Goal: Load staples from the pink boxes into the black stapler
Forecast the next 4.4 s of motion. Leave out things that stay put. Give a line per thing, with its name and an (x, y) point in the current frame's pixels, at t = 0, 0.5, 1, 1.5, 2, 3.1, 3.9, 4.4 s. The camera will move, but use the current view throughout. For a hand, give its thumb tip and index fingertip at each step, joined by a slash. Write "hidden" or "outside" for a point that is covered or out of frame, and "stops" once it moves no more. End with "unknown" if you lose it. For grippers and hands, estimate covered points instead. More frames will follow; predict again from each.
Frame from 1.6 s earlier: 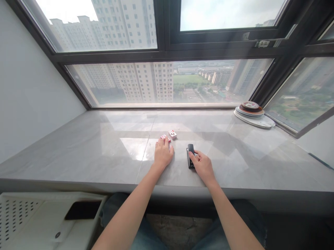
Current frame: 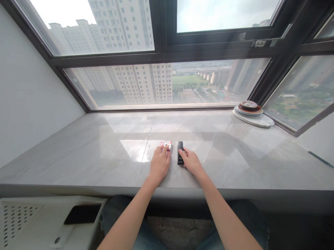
black stapler: (181, 153) (140, 155) stops
small white printed box: (168, 145) (150, 147) (134, 148) stops
left hand: (169, 153)/(171, 146) (133, 156)/(137, 151) (124, 154)/(127, 150) (172, 165)/(171, 153) (172, 168)/(169, 156) (172, 168)/(170, 156) stops
right hand: (180, 151)/(178, 154) (139, 155)/(139, 155) (149, 152)/(152, 145) (183, 168)/(182, 156) (181, 168)/(182, 155) stops

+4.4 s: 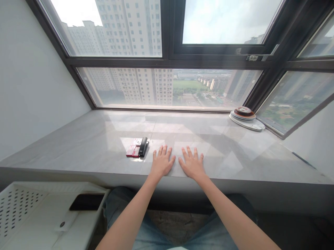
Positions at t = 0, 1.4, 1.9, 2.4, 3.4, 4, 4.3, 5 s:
black stapler: (143, 147) (145, 146) (174, 144) (184, 144) (184, 143) (184, 143) (184, 143) (184, 146)
pink staple box: (136, 151) (136, 151) (136, 151) (136, 151) (184, 158) (180, 157) (185, 157) (183, 159)
left hand: (174, 157)/(172, 148) (170, 167)/(173, 161) (177, 157)/(177, 150) (172, 154)/(170, 145) (176, 158)/(177, 148) (176, 159)/(177, 148) (174, 154)/(175, 149) (174, 153)/(173, 149)

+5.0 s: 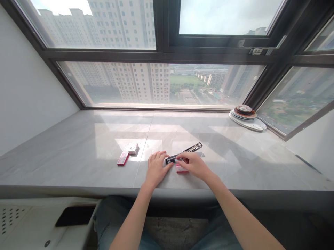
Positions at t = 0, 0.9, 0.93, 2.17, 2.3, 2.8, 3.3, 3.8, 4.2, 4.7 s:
pink staple box: (182, 169) (182, 169) (182, 169) (183, 169) (187, 169) (176, 165) (175, 169) stops
pink staple box: (123, 158) (123, 158) (123, 158) (123, 158) (123, 158) (123, 158) (131, 163) (174, 165) stops
pink staple box: (127, 149) (127, 149) (127, 149) (127, 149) (127, 149) (127, 149) (127, 149) (127, 149) (126, 150) (131, 163)
left hand: (171, 162)/(170, 157) (171, 166)/(170, 160) (171, 165)/(170, 160) (172, 171)/(186, 166) (175, 175)/(193, 172) (179, 175)/(178, 154) (134, 163)/(129, 156) (176, 172)/(176, 159) (145, 147)/(149, 141) (132, 168)/(129, 160)
right hand: (179, 162)/(177, 161) (178, 160)/(178, 161) (178, 161)/(177, 161) (184, 155)/(187, 152) (187, 153)/(191, 151) (184, 156)/(183, 154) (185, 160)/(186, 154) (182, 162)/(182, 159) stops

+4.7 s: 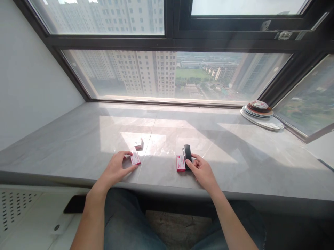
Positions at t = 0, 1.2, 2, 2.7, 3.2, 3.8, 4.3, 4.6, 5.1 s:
black stapler: (188, 158) (189, 157) (183, 158) (230, 146) stops
pink staple box: (181, 169) (184, 169) (176, 171) (226, 157) stops
pink staple box: (181, 162) (183, 166) (176, 168) (226, 154) stops
pink staple box: (135, 158) (183, 160) (176, 162) (226, 149) stops
small white printed box: (139, 144) (139, 142) (176, 150) (221, 141) stops
left hand: (135, 164)/(132, 156) (147, 143)/(141, 137) (173, 148)/(175, 151) (221, 138)/(218, 141) (206, 148)/(205, 140) (173, 162)/(173, 150) (174, 159)/(173, 148) stops
right hand: (188, 161)/(190, 157) (187, 172)/(190, 156) (181, 173)/(181, 163) (229, 157)/(233, 155) unknown

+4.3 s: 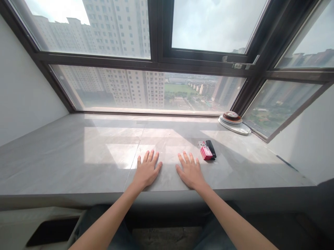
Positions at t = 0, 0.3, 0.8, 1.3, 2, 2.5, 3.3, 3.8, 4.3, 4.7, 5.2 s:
black stapler: (211, 149) (211, 149) (211, 149) (211, 149) (211, 147) (201, 152) (190, 158) (189, 157) (189, 158) (187, 157) (176, 158)
pink staple box: (207, 157) (207, 157) (207, 157) (207, 157) (207, 157) (197, 161) (164, 162) (164, 162) (166, 161) (171, 169) (171, 169)
pink staple box: (207, 155) (207, 155) (207, 155) (207, 155) (207, 155) (197, 158) (156, 155) (148, 151) stops
pink staple box: (206, 151) (206, 151) (206, 151) (206, 151) (206, 151) (196, 155) (156, 151) (135, 159) (133, 164) stops
small white printed box: (202, 144) (202, 144) (202, 144) (202, 144) (202, 144) (192, 147) (169, 148) stops

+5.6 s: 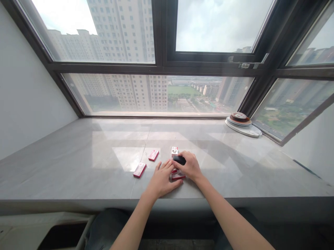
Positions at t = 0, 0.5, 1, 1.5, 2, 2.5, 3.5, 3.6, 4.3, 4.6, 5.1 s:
black stapler: (180, 160) (191, 160) (189, 161) (189, 160) (190, 158) (190, 158) (191, 161) stops
left hand: (181, 182)/(180, 165) (179, 179)/(180, 166) (173, 179)/(173, 172) (173, 177)/(174, 166) (173, 175)/(176, 164) (172, 176)/(175, 164) (173, 179)/(176, 167) (173, 179)/(176, 168) (174, 181)/(176, 171) (173, 182)/(175, 172) (171, 184)/(170, 176)
right hand: (175, 162)/(178, 158) (203, 154)/(196, 155) (187, 169)/(189, 178) (187, 164)/(186, 165) (182, 160)/(181, 162) (190, 161)/(191, 167) (188, 167)/(185, 163) (188, 167)/(185, 163) (182, 165)/(180, 165) (178, 165)/(177, 164) (172, 178)/(172, 179)

